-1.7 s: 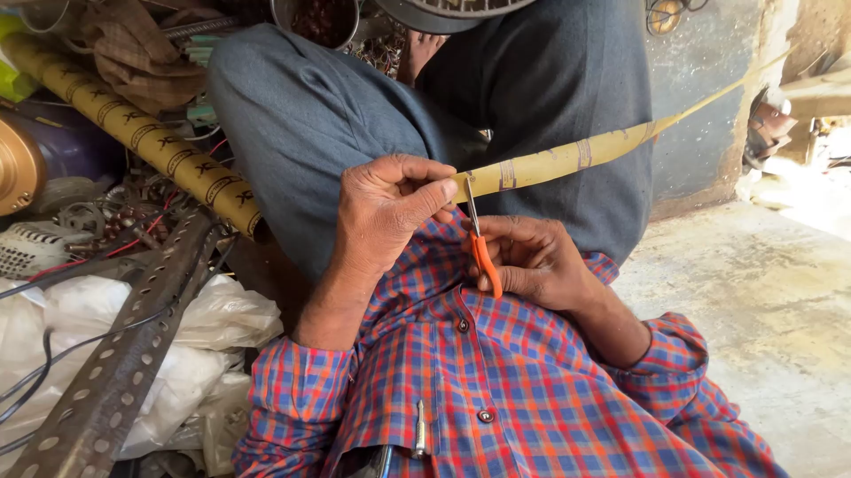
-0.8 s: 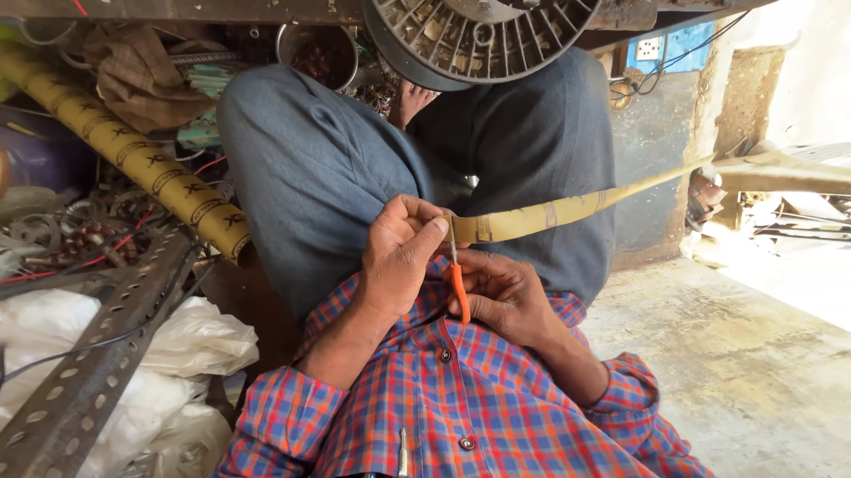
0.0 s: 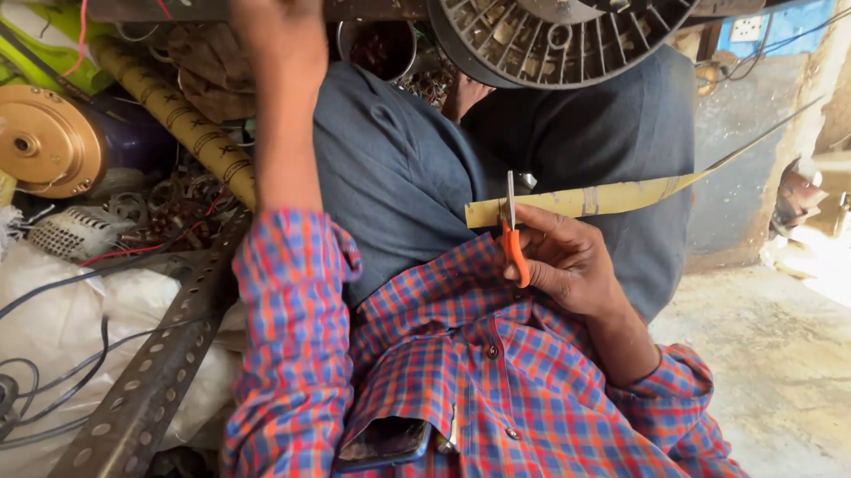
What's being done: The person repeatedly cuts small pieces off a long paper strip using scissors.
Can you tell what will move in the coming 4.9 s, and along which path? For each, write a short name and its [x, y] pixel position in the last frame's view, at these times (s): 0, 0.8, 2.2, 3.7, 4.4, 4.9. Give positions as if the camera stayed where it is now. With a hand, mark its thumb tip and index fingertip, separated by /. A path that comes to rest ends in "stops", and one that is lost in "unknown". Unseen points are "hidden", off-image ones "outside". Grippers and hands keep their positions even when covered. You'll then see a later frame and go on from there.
orange-handled scissors: [512, 236] [519, 230] [505, 268] [515, 244] [520, 241] [518, 235]
long yellow paper strip: [636, 194] [623, 200] [651, 187] [631, 230] [644, 218] [628, 209]
small yellow paper piece: hidden hidden hidden hidden outside [444, 186]
left hand: outside [473, 204]/[473, 188] [481, 208]/[482, 196] [443, 182]/[442, 176] outside [427, 185]/[430, 168]
right hand: [519, 271]/[516, 207] [517, 265]/[523, 202] [513, 303]/[501, 244] [515, 278]/[520, 213] [525, 276]/[528, 213] [524, 275]/[528, 210]

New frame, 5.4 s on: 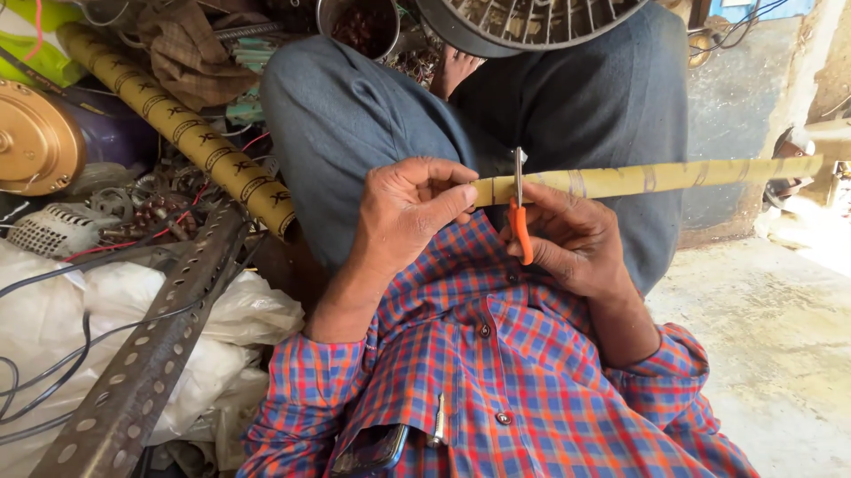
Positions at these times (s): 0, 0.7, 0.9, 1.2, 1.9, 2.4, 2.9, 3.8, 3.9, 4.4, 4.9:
orange-handled scissors: [519, 212] [507, 248] [501, 245] [501, 245] [481, 254] [518, 214] [530, 210] [506, 274] [508, 264] [497, 244] [497, 245]
long yellow paper strip: [641, 178] [659, 144] [659, 148] [669, 146] [667, 161] [642, 172] [654, 171] [651, 145] [655, 142] [663, 150] [683, 152]
small yellow paper piece: [480, 193] [487, 188] [487, 189] [490, 190] [470, 197] outside [435, 157] [477, 178] [479, 180] [483, 185] [482, 196]
left hand: [468, 191]/[472, 176] [476, 181]/[478, 168] [477, 184]/[480, 171] [479, 184]/[479, 171] [458, 189]/[456, 183] outside [415, 150]/[409, 131] [466, 171]/[466, 159] [467, 171]/[468, 160] [473, 180]/[476, 166] [472, 189]/[475, 178]
right hand: [523, 248]/[526, 184] [511, 287]/[499, 229] [508, 285]/[494, 224] [507, 280]/[496, 225] [486, 288]/[472, 240] [518, 252]/[520, 182] [528, 250]/[539, 182] [516, 311]/[500, 254] [515, 303]/[500, 244] [506, 283]/[490, 223] [502, 280]/[491, 223]

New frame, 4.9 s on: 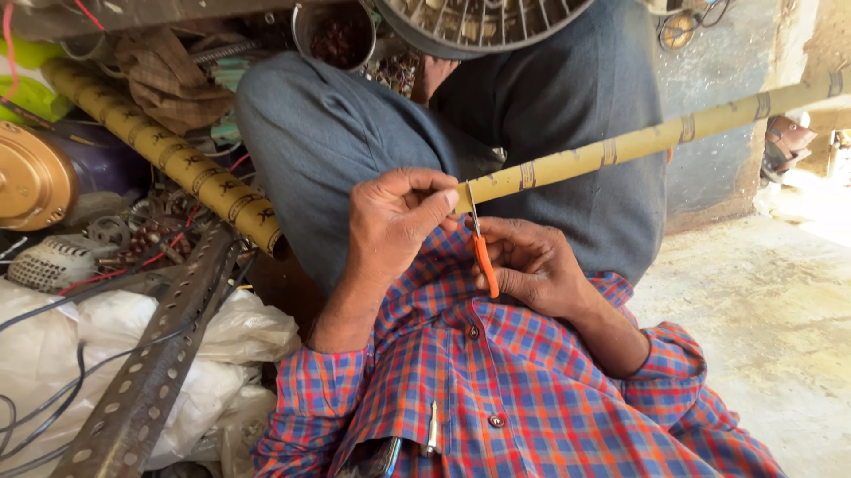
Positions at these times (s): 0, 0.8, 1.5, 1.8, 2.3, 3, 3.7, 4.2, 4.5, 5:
orange-handled scissors: [480, 244] [469, 268] [522, 210] [528, 205] [504, 212] [508, 248] [486, 242] [482, 245] [482, 244] [470, 248]
long yellow paper strip: [649, 139] [646, 143] [663, 149] [673, 143] [637, 150] [635, 140] [646, 138] [666, 135] [660, 152] [640, 169]
small yellow paper piece: [460, 198] [440, 188] outside [367, 64] [458, 184] [459, 185] [466, 191] [463, 193] [467, 202] [454, 196]
left hand: [449, 192]/[451, 181] [430, 183]/[426, 179] outside [348, 70]/[336, 51] [450, 179]/[450, 164] [451, 179]/[449, 169] [457, 185]/[457, 174] [453, 187]/[454, 178] [456, 198]/[459, 189] [446, 191]/[441, 183]
right hand: [487, 279]/[473, 223] [483, 302]/[462, 252] [524, 250]/[522, 182] [525, 249]/[527, 176] [505, 247]/[508, 186] [514, 286]/[501, 228] [498, 281]/[478, 224] [489, 278]/[475, 225] [489, 278]/[476, 222] [478, 280]/[461, 229]

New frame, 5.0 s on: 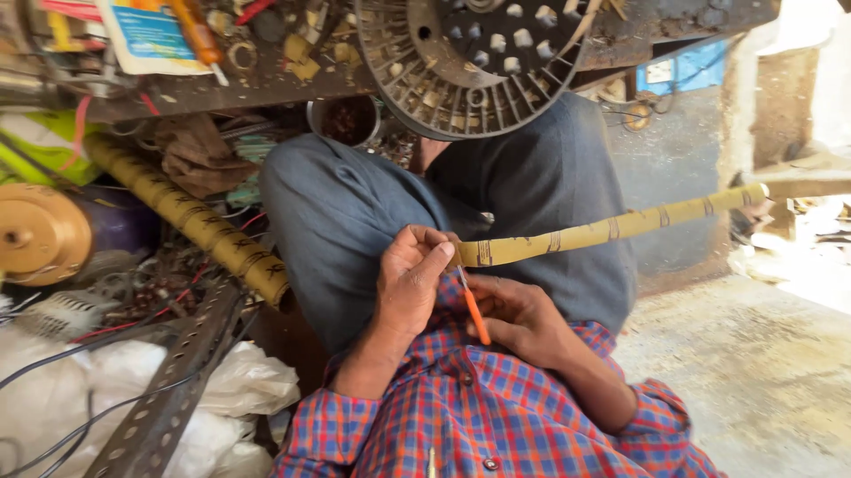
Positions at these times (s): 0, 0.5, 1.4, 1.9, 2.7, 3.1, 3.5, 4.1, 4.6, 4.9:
orange-handled scissors: [469, 297] [511, 272] [498, 266] [499, 268] [483, 296] [484, 291] [474, 297] [517, 254] [506, 263] [506, 251]
long yellow paper strip: [614, 228] [618, 239] [612, 237] [600, 223] [618, 216] [624, 204] [628, 228] [618, 233] [627, 233] [610, 221]
small yellow paper piece: [455, 250] [336, 111] [455, 252] [453, 249] [464, 246] [467, 249] [462, 259] [387, 171] [318, 91] [454, 235]
left hand: [447, 245]/[443, 239] [316, 101]/[317, 99] [445, 252]/[446, 234] [444, 244]/[443, 234] [456, 240]/[457, 232] [459, 244]/[461, 235] [453, 255]/[452, 247] [412, 198]/[409, 191] [306, 88]/[299, 80] [446, 232]/[444, 209]
right hand: [477, 327]/[461, 280] [512, 307]/[508, 250] [501, 299]/[496, 243] [496, 302]/[495, 246] [489, 331]/[475, 277] [491, 326]/[478, 274] [477, 328]/[471, 279] [515, 285]/[515, 228] [505, 294]/[507, 239] [504, 283]/[505, 226]

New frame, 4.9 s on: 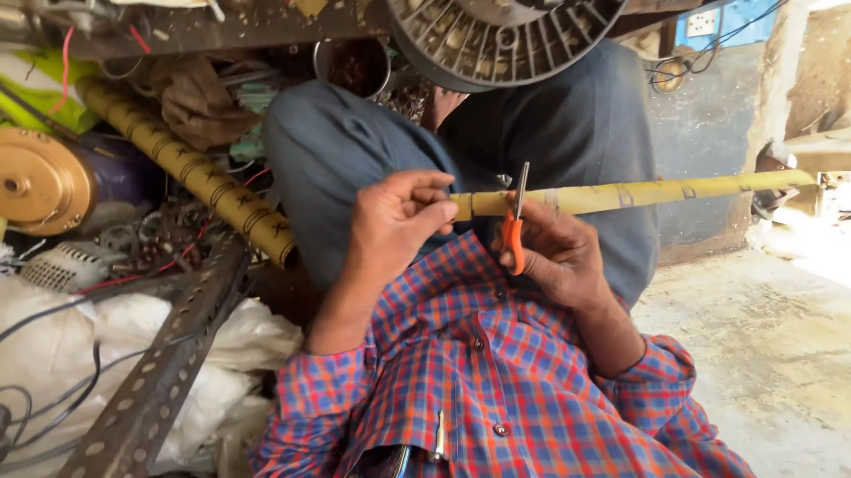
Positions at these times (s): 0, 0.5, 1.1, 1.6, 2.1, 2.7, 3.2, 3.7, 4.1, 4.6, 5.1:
orange-handled scissors: [515, 224] [489, 287] [493, 265] [491, 261] [492, 261] [489, 260] [506, 235] [504, 218] [501, 224] [482, 280] [484, 254]
long yellow paper strip: [630, 194] [626, 171] [639, 182] [642, 174] [653, 162] [660, 193] [632, 223] [649, 201] [628, 192] [619, 157] [626, 163]
small yellow paper piece: [460, 206] [462, 205] [477, 210] [477, 211] [477, 213] [477, 221] [413, 157] [340, 84] [457, 205] [452, 183] [466, 189]
left hand: [452, 203]/[451, 178] [452, 198]/[454, 186] [469, 203]/[469, 192] [469, 204]/[469, 193] [469, 207]/[470, 198] [470, 215]/[467, 209] [424, 181]/[424, 169] [318, 80]/[313, 75] [448, 197]/[447, 179] [444, 177]/[444, 165] [457, 182]/[455, 169]
right hand: [512, 257]/[515, 197] [499, 324]/[481, 269] [499, 304]/[485, 247] [497, 299]/[484, 242] [498, 297]/[487, 243] [493, 293]/[484, 242] [508, 268]/[507, 211] [506, 251]/[506, 189] [508, 257]/[500, 198] [488, 315]/[475, 259] [489, 291]/[475, 232]

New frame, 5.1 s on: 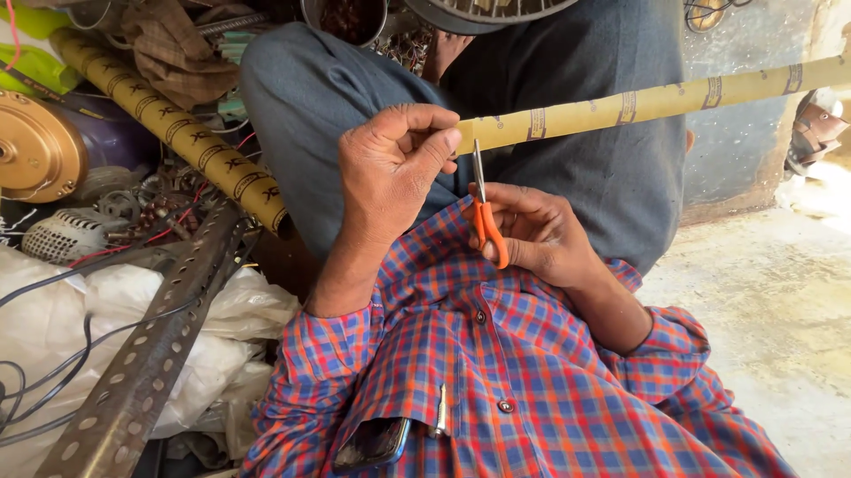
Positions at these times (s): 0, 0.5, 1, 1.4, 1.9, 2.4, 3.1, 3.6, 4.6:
orange-handled scissors: [484, 211] [482, 208] [487, 204] [494, 203] [483, 198] [497, 165] [492, 144] [511, 154] [483, 182]
long yellow paper strip: [652, 102] [669, 113] [686, 96] [692, 115] [700, 113] [689, 144] [713, 122] [708, 115] [674, 66]
small yellow paper piece: [464, 137] [469, 143] [472, 140] [484, 150] [469, 148] [431, 137] [444, 135] [455, 134] [465, 120]
left hand: [454, 129]/[451, 114] [460, 133]/[459, 123] [462, 133]/[461, 122] [475, 143]/[476, 132] [476, 156]/[478, 126] [438, 137]/[444, 108] outside [446, 135]/[443, 98] [455, 112]/[453, 94]
right hand: [489, 252]/[474, 187] [487, 246]/[475, 186] [492, 242]/[482, 183] [497, 236]/[486, 180] [488, 233]/[479, 177] [497, 208]/[496, 129] [491, 189]/[494, 112] [517, 199]/[516, 119] [489, 227]/[476, 161]

